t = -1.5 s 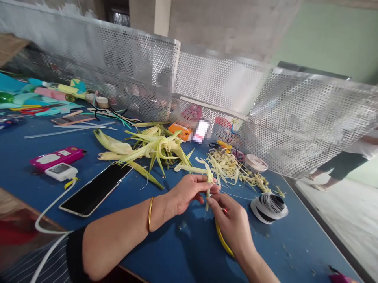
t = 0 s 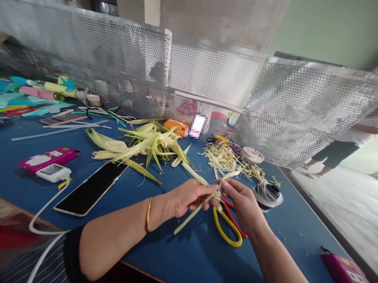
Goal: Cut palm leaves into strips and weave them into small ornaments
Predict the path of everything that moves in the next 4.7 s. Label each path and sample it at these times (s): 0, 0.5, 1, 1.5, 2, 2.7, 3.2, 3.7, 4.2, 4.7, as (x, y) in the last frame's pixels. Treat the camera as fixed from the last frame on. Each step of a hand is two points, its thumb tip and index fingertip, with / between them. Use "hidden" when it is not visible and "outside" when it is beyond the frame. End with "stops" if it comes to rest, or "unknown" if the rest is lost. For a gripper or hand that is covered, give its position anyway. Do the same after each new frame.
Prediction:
pale green woven leaf strips: (217, 187) (215, 198) (210, 189) (218, 216) (219, 215) (222, 217) (221, 203) (219, 207) (219, 211) (221, 204)
left hand: (222, 185)/(217, 201) (227, 200)/(215, 204) (218, 182)/(207, 189) (233, 218)/(224, 229) (234, 218)/(227, 233) (237, 221)/(225, 236) (224, 208)/(221, 200) (219, 214)/(221, 212) (219, 218)/(223, 219) (227, 201)/(217, 212)
right hand: (223, 180)/(220, 186) (220, 180)/(218, 188) (213, 194)/(216, 203) (210, 194)/(213, 200) (214, 186)/(218, 195) (218, 183)/(220, 193) (228, 177)/(229, 187) (225, 179)/(226, 188) (224, 180)/(225, 189) (231, 177)/(232, 184)

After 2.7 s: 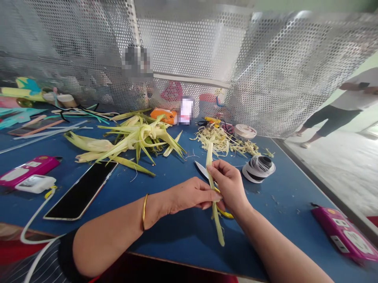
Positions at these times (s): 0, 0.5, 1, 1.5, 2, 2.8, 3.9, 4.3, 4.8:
pale green woven leaf strips: (214, 197) (213, 183) (212, 187) (212, 191) (212, 184) (212, 201) (200, 163) (199, 166) (199, 162)
left hand: (228, 197)/(218, 213) (216, 188)/(213, 180) (213, 193)/(214, 191) (213, 198)/(217, 197) (218, 181)/(211, 192) (223, 204)/(223, 212) (204, 161)/(205, 164) stops
right hand: (207, 165)/(211, 174) (216, 157)/(219, 166) (214, 160)/(217, 168) (214, 161)/(216, 169) (219, 156)/(222, 164) (201, 171)/(204, 178) (198, 174)/(200, 178) (203, 175)/(203, 183) (204, 172)/(206, 180)

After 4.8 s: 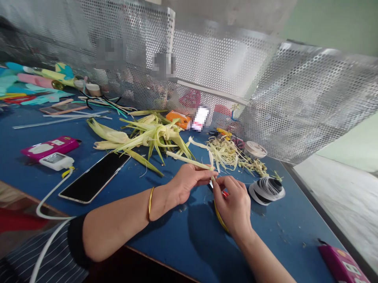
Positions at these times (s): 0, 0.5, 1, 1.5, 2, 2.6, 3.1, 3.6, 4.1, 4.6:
pale green woven leaf strips: (211, 171) (211, 173) (219, 186) (220, 187) (214, 176) (212, 175) (215, 179) (215, 187) (217, 195) (217, 197)
left hand: (221, 171)/(217, 173) (222, 179)/(215, 175) (228, 193)/(224, 189) (227, 194)/(222, 190) (222, 183)/(217, 179) (219, 175)/(215, 178) (222, 173)/(215, 184) (228, 190)/(220, 197) (230, 197)/(222, 207) (228, 205)/(224, 215)
right hand: (215, 181)/(216, 190) (211, 185)/(210, 194) (225, 174)/(223, 180) (224, 173)/(223, 183) (223, 179)/(222, 185) (230, 177)/(229, 184) (224, 176)/(221, 181) (223, 174)/(226, 185) (216, 180)/(217, 187) (216, 178)/(218, 186)

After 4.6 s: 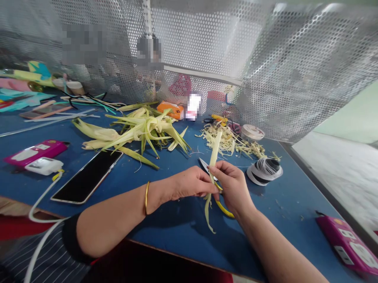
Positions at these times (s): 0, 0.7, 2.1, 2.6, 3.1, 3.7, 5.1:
pale green woven leaf strips: (211, 184) (206, 165) (201, 155) (211, 161) (224, 157) (216, 161) (209, 181)
left hand: (222, 190)/(219, 200) (212, 160)/(208, 169) (205, 150)/(208, 161) (213, 168)/(214, 152) (189, 137)/(190, 135) (212, 164)/(215, 158) (221, 181)/(218, 192)
right hand: (209, 165)/(213, 173) (206, 170)/(208, 178) (211, 164)/(211, 174) (210, 164)/(212, 166) (222, 159)/(224, 165) (210, 167)/(215, 176) (208, 168)/(208, 173)

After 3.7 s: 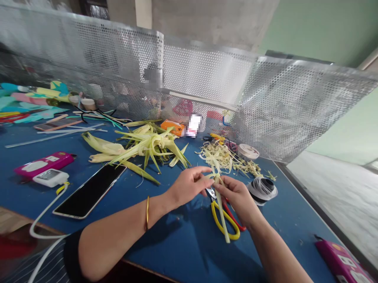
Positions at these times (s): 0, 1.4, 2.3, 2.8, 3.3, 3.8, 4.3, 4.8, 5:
pale green woven leaf strips: (216, 179) (210, 198) (196, 177) (204, 184) (207, 186) (207, 183) (206, 184) (200, 178) (204, 184)
left hand: (213, 181)/(215, 176) (221, 198)/(218, 210) (198, 168)/(207, 175) (203, 170)/(211, 180) (204, 170)/(213, 183) (203, 168)/(213, 178) (204, 170)/(215, 183) (197, 166)/(206, 175) (208, 173)/(211, 186)
right hand: (210, 184)/(215, 193) (209, 185)/(208, 190) (198, 203)/(192, 200) (212, 185)/(210, 188) (215, 179)/(214, 180) (214, 179)/(212, 182) (206, 182)/(206, 189) (209, 192)/(201, 186) (212, 186)/(208, 189)

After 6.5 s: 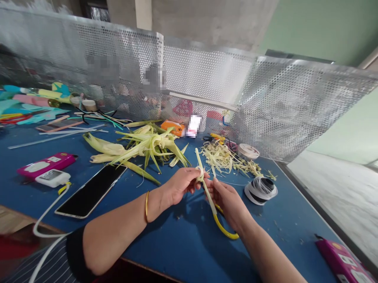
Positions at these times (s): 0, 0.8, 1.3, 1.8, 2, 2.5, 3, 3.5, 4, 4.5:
pale green woven leaf strips: (201, 178) (202, 186) (204, 186) (210, 186) (209, 187) (205, 184) (206, 182) (207, 182) (205, 186) (215, 198)
left hand: (206, 173)/(208, 179) (209, 180)/(204, 185) (211, 177)/(208, 187) (218, 182)/(211, 197) (212, 183)/(210, 192) (206, 180)/(211, 183) (207, 182)/(210, 185) (207, 183)/(210, 188) (210, 187)/(209, 195) (217, 197)/(218, 209)
right hand: (209, 179)/(205, 188) (212, 190)/(208, 188) (210, 188)/(207, 191) (210, 182)/(214, 189) (213, 180)/(215, 180) (220, 176)/(219, 179) (213, 183)/(212, 186) (214, 184)/(209, 172) (211, 188)/(204, 186) (223, 176)/(222, 182)

